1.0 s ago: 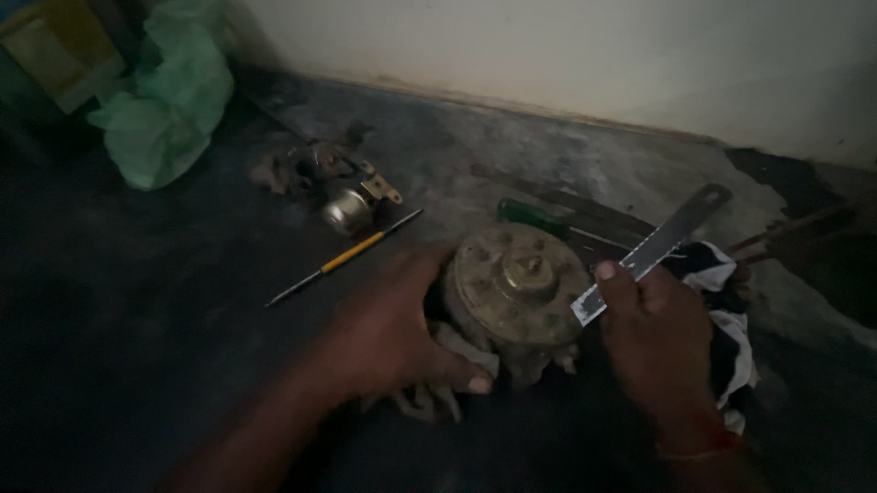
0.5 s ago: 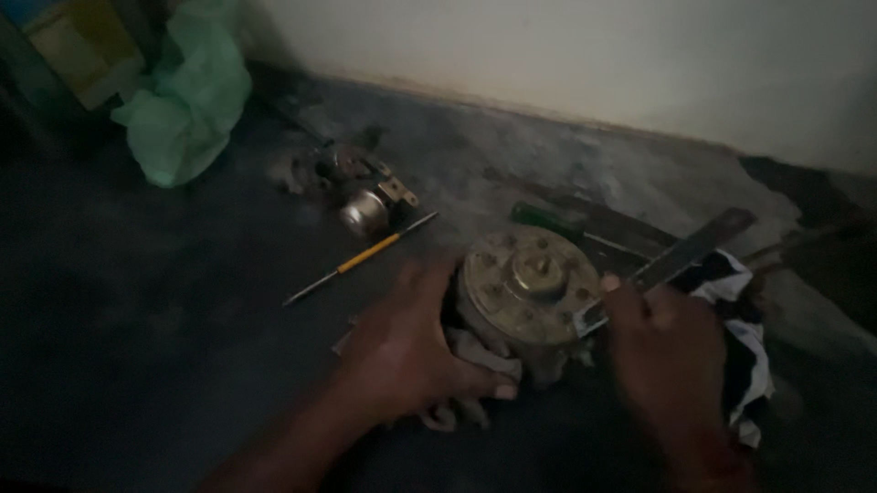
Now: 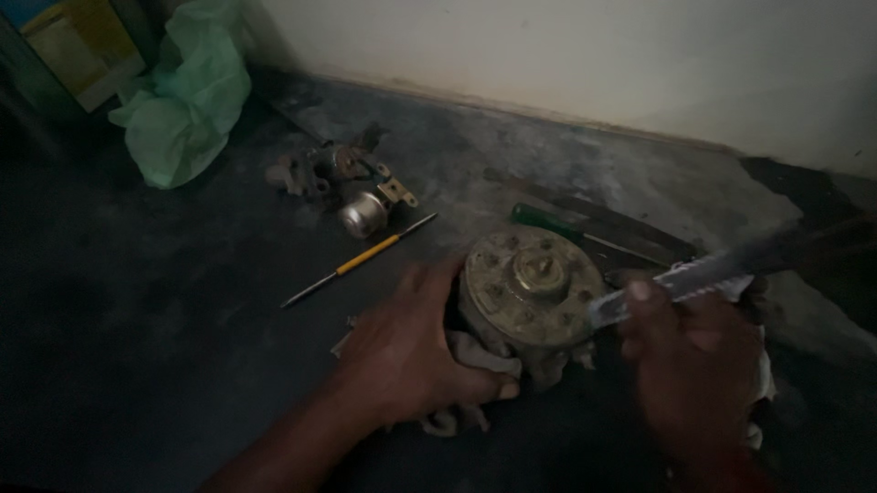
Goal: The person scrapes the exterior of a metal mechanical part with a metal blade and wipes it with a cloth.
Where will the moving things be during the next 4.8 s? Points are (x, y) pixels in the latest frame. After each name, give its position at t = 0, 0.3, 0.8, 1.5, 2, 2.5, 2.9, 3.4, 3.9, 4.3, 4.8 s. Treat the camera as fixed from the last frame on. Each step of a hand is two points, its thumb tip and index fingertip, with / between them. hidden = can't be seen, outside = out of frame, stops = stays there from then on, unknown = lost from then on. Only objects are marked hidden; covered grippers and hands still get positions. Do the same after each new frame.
flat metal hacksaw blade: (689, 279) (668, 361) (618, 403) (611, 381) (671, 291) (626, 315) (632, 322) (632, 324) (645, 327) (647, 329) (656, 334)
right hand: (642, 290)/(637, 319) (603, 354)/(607, 335) (586, 384)/(572, 338) (576, 357)/(568, 330) (591, 291)/(610, 276) (558, 298)/(573, 286) (565, 300)/(576, 295) (571, 308)/(573, 292) (583, 313)/(591, 303) stops

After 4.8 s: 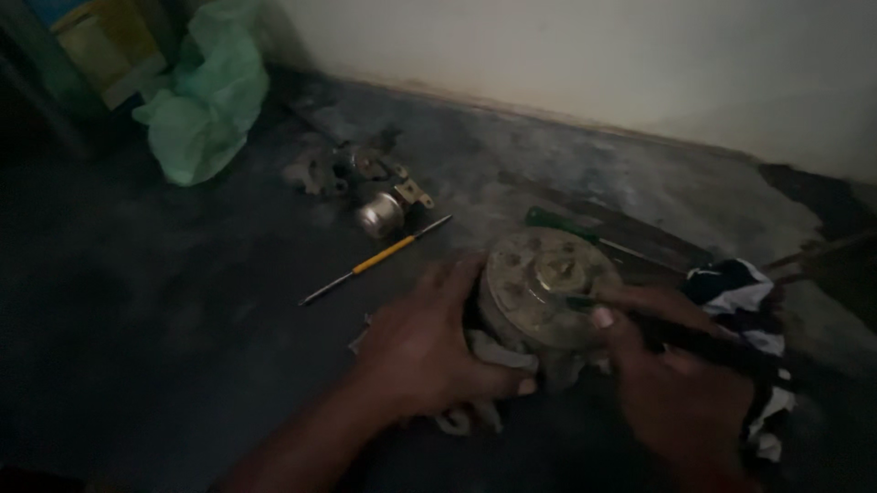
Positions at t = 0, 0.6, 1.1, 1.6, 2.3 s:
flat metal hacksaw blade: (671, 336) (687, 333) (690, 352) (674, 329) (644, 314)
right hand: (594, 309)/(602, 305) (610, 318)/(616, 307) (613, 323)/(622, 315) (603, 319)/(614, 313) (577, 296)/(582, 292)

